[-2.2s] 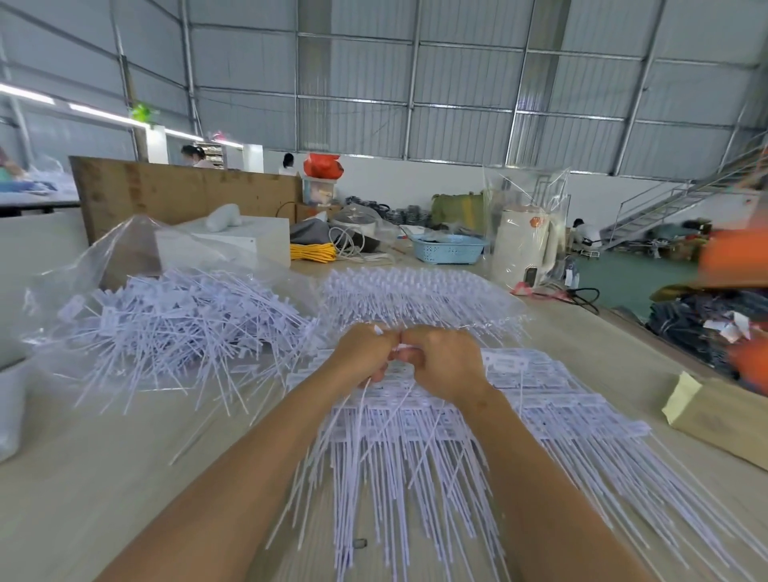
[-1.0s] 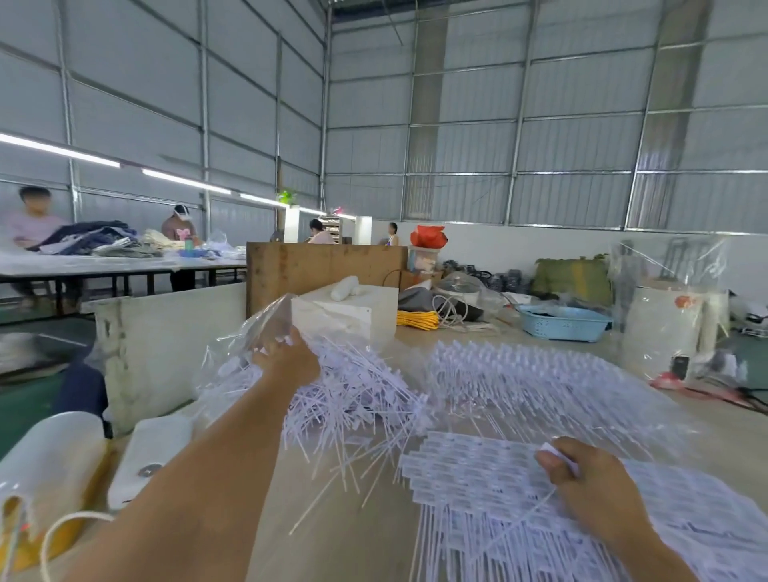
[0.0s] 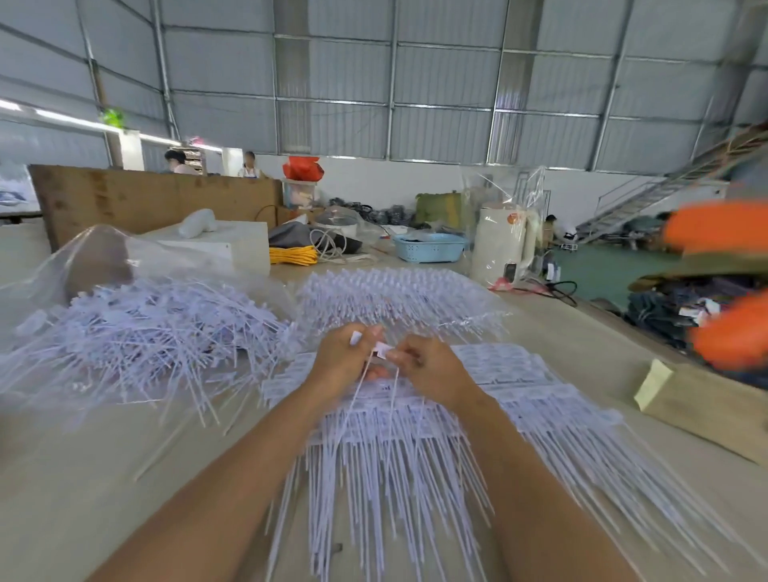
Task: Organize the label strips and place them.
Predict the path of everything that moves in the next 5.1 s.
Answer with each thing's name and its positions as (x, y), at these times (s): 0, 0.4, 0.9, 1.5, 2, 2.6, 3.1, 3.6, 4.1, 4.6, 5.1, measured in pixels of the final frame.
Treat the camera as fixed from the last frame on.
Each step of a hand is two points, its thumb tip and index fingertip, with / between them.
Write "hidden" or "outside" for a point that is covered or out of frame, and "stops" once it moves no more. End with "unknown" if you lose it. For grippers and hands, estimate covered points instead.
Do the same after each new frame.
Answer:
white plastic label-tie strip: (386, 352) (394, 352) (394, 348) (391, 347) (393, 353) (429, 331) (438, 334) (395, 347) (394, 340) (398, 343) (399, 354)
small bunch of white label ties: hidden hidden hidden hidden hidden (337, 340) (368, 346) (365, 341) (363, 338) (369, 340) (371, 346)
left hand: (380, 325)/(379, 344) (383, 327)/(389, 347) (381, 327)/(387, 351) (381, 326)/(380, 349) (385, 340)/(377, 355) (347, 314)/(353, 324) (370, 325)/(385, 335) (390, 331)/(395, 342) (373, 304)/(390, 328) (388, 319)/(397, 346) (390, 332)/(385, 356)
right hand: (386, 351)/(395, 362) (394, 351)/(397, 357) (389, 348)/(396, 365) (383, 346)/(397, 362) (388, 349)/(387, 345) (417, 323)/(426, 346) (434, 308)/(423, 325) (380, 354)/(393, 327) (394, 347)/(398, 358) (392, 346)/(391, 360) (392, 350)/(393, 350)

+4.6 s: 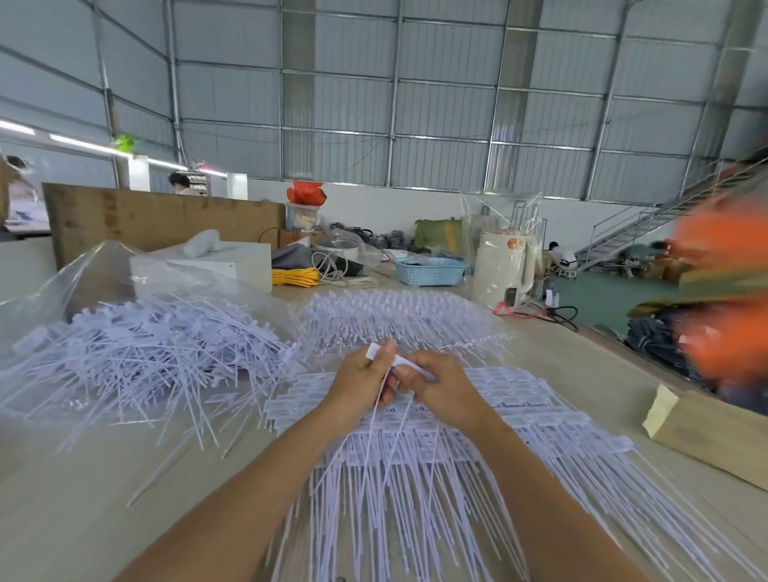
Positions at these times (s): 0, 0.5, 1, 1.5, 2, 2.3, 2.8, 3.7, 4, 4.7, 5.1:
white plastic label-tie strip: (403, 362) (404, 375) (464, 353) (405, 366) (408, 369) (408, 368) (401, 356) (394, 355) (393, 357) (405, 370) (397, 370)
small bunch of white label ties: (373, 359) (375, 365) (365, 367) (380, 372) (375, 368) (376, 370) (337, 338) (241, 329) hidden hidden hidden
left hand: (393, 338)/(402, 366) (395, 352)/(389, 376) (372, 339)/(386, 354) (391, 329)/(408, 368) (399, 339)/(395, 365) (398, 337)/(402, 365) (353, 335)/(349, 335) (254, 359)/(261, 322) (262, 347)/(266, 333) (399, 348)/(401, 380) (397, 353)/(389, 387)
right hand: (396, 366)/(396, 380) (397, 370)/(397, 370) (453, 324)/(448, 338) (400, 365)/(397, 355) (398, 358)/(395, 380) (398, 360)/(396, 380) (406, 353)/(403, 371) (401, 351)/(397, 374) (398, 353)/(395, 372) (402, 360)/(397, 379) (398, 368)/(393, 382)

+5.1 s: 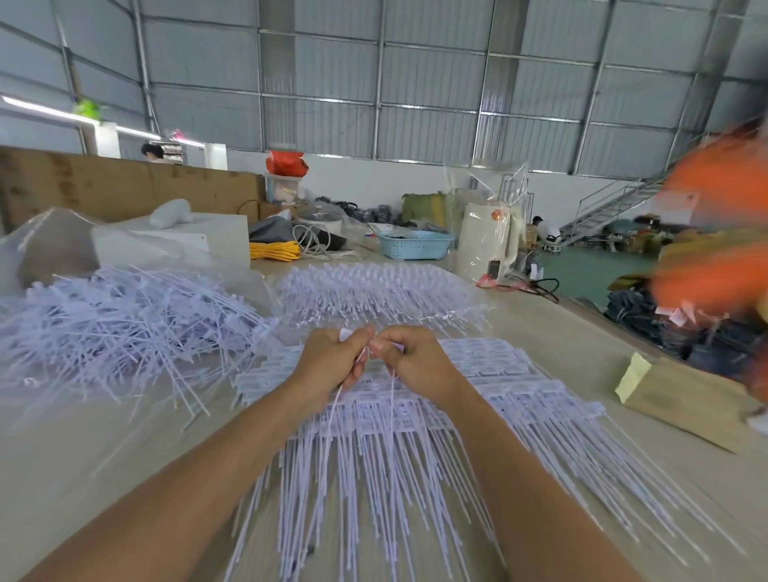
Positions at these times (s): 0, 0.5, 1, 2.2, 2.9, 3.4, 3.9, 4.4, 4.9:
white plastic label-tie strip: (372, 342) (371, 346) (364, 321) (118, 246) hidden hidden hidden hidden hidden
long white plastic label-tie strip: hidden hidden hidden hidden hidden (451, 389) (449, 392) (445, 369) (431, 359)
left hand: (372, 325)/(363, 359) (375, 338)/(358, 356) (373, 326)/(382, 340) (114, 281)/(126, 279) (92, 304)/(89, 299) (361, 403)/(342, 396) (362, 390)/(350, 392) (334, 349)/(325, 338) (347, 330)/(350, 339)
right hand: (373, 340)/(368, 354) (369, 343)/(370, 351) (447, 287)/(452, 300) (390, 326)/(390, 320) (384, 338)/(381, 334) (395, 360)/(390, 357) (361, 418)/(374, 397) (405, 376)/(416, 381) (366, 348)/(375, 358)

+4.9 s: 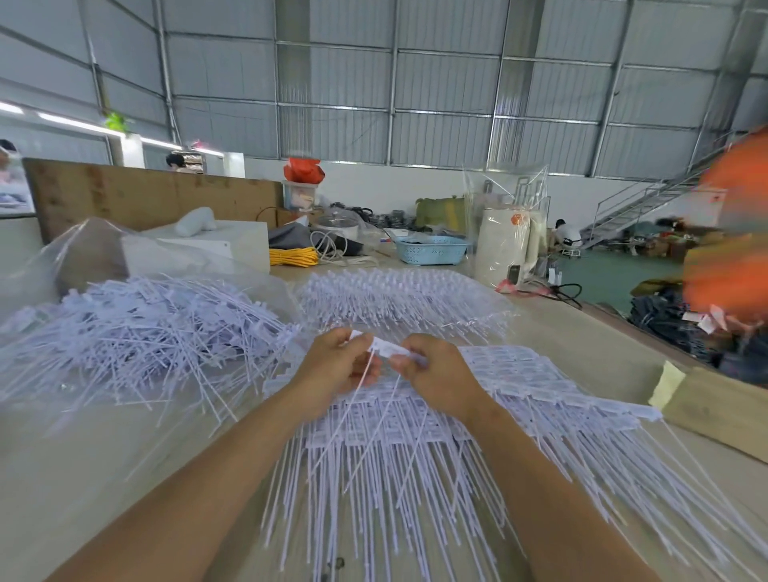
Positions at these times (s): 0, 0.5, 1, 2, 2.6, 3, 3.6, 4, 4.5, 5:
long white plastic label-tie strip: (456, 366) (456, 374) (497, 381) (472, 371) (477, 381) (504, 357) (507, 365) (501, 382) (500, 373) (492, 361)
small bunch of white label ties: hidden hidden (340, 353) (360, 345) (361, 349) (361, 349) (367, 345) (375, 361) (364, 352) (368, 347)
left hand: (372, 336)/(375, 345) (381, 331)/(380, 368) (366, 327)/(360, 347) (386, 325)/(386, 351) (380, 337)/(380, 355) (375, 350)/(374, 364) (376, 315)/(393, 335) (408, 344)/(401, 359) (394, 330)/(391, 355) (392, 329)/(390, 344)
right hand: (390, 354)/(400, 365) (381, 353)/(391, 371) (390, 336)/(390, 350) (384, 352)/(394, 361) (382, 360)/(388, 366) (376, 361)/(383, 360) (400, 313)/(405, 322) (382, 361)/(379, 334) (396, 360)/(401, 373) (388, 351)/(394, 359)

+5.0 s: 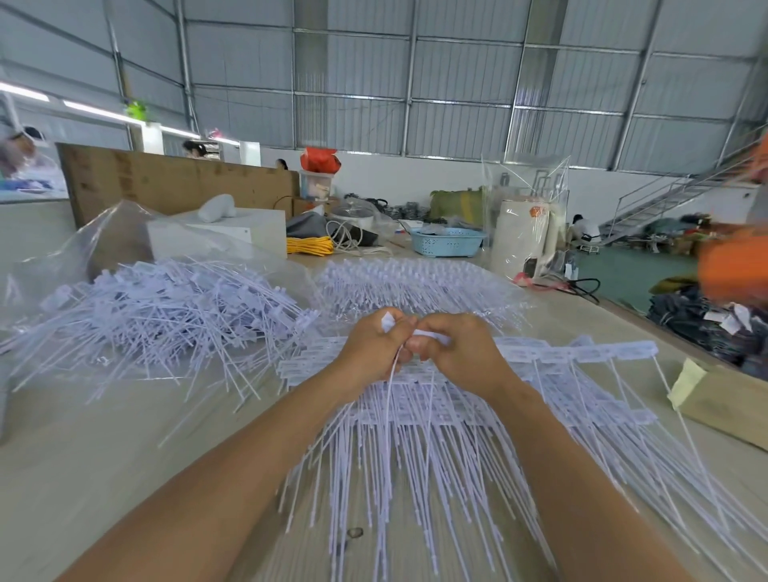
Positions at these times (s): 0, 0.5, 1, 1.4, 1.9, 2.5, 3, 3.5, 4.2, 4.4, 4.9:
long white plastic label-tie strip: (510, 350) (549, 360) (461, 328) (457, 326) (457, 323) (447, 334) (448, 351) (433, 339) (482, 320) (434, 326) (434, 342)
small bunch of white label ties: (388, 332) (359, 310) (170, 278) (119, 269) hidden hidden hidden hidden hidden hidden hidden
small bunch of white label ties: hidden hidden hidden hidden hidden hidden hidden hidden (378, 332) (400, 345) (392, 337)
left hand: (411, 315)/(410, 331) (368, 259)/(367, 286) (180, 277)/(175, 274) (141, 264)/(126, 253) (270, 268)/(208, 214) (415, 324)/(423, 336) (389, 318)/(389, 336) (414, 310)/(412, 342) (396, 310)/(396, 325) (411, 301)/(433, 335) (421, 328)/(416, 340)
right hand: (408, 337)/(413, 345) (466, 306)/(473, 317) (441, 327)/(449, 331) (436, 326)/(442, 332) (434, 323)/(437, 324) (414, 352)/(428, 321) (502, 332)/(485, 316) (411, 336)/(409, 339) (461, 308)/(470, 334) (415, 324)/(419, 336) (409, 344)/(419, 349)

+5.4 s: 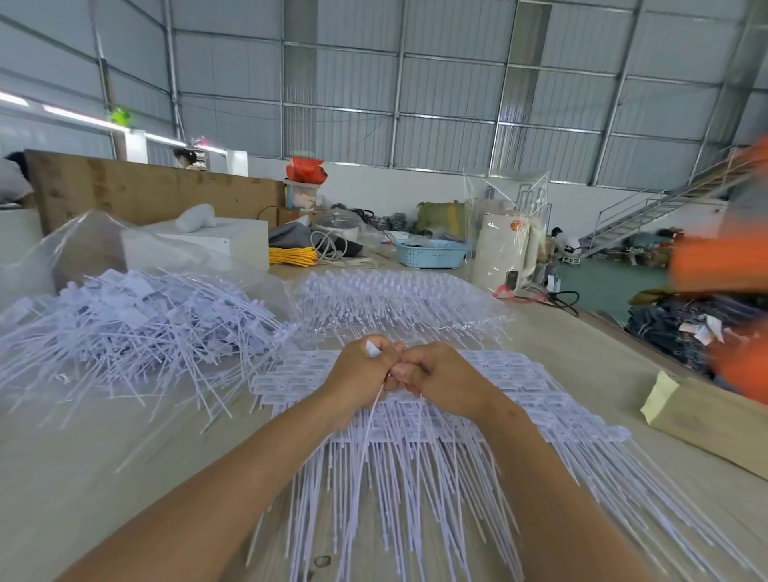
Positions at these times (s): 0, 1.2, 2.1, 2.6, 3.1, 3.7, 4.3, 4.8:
long white plastic label-tie strip: (414, 365) (420, 356) (404, 365) (429, 337) (406, 364) (413, 360) (443, 350) (427, 357)
small bunch of white label ties: (373, 359) (379, 360) (367, 360) (354, 349) (371, 370) (371, 356) (298, 274) (91, 277)
left hand: (401, 341)/(396, 363) (413, 341)/(419, 350) (399, 344)/(393, 362) (363, 315)/(378, 337) (404, 348)/(403, 358) (405, 340)/(393, 361) (300, 236)/(303, 255) (109, 279)/(102, 268)
right hand: (395, 367)/(394, 390) (391, 356)/(385, 347) (386, 369)/(385, 376) (405, 334)/(414, 349) (377, 368)/(385, 344) (395, 362)/(383, 368) (421, 348)/(440, 370) (404, 360)/(420, 378)

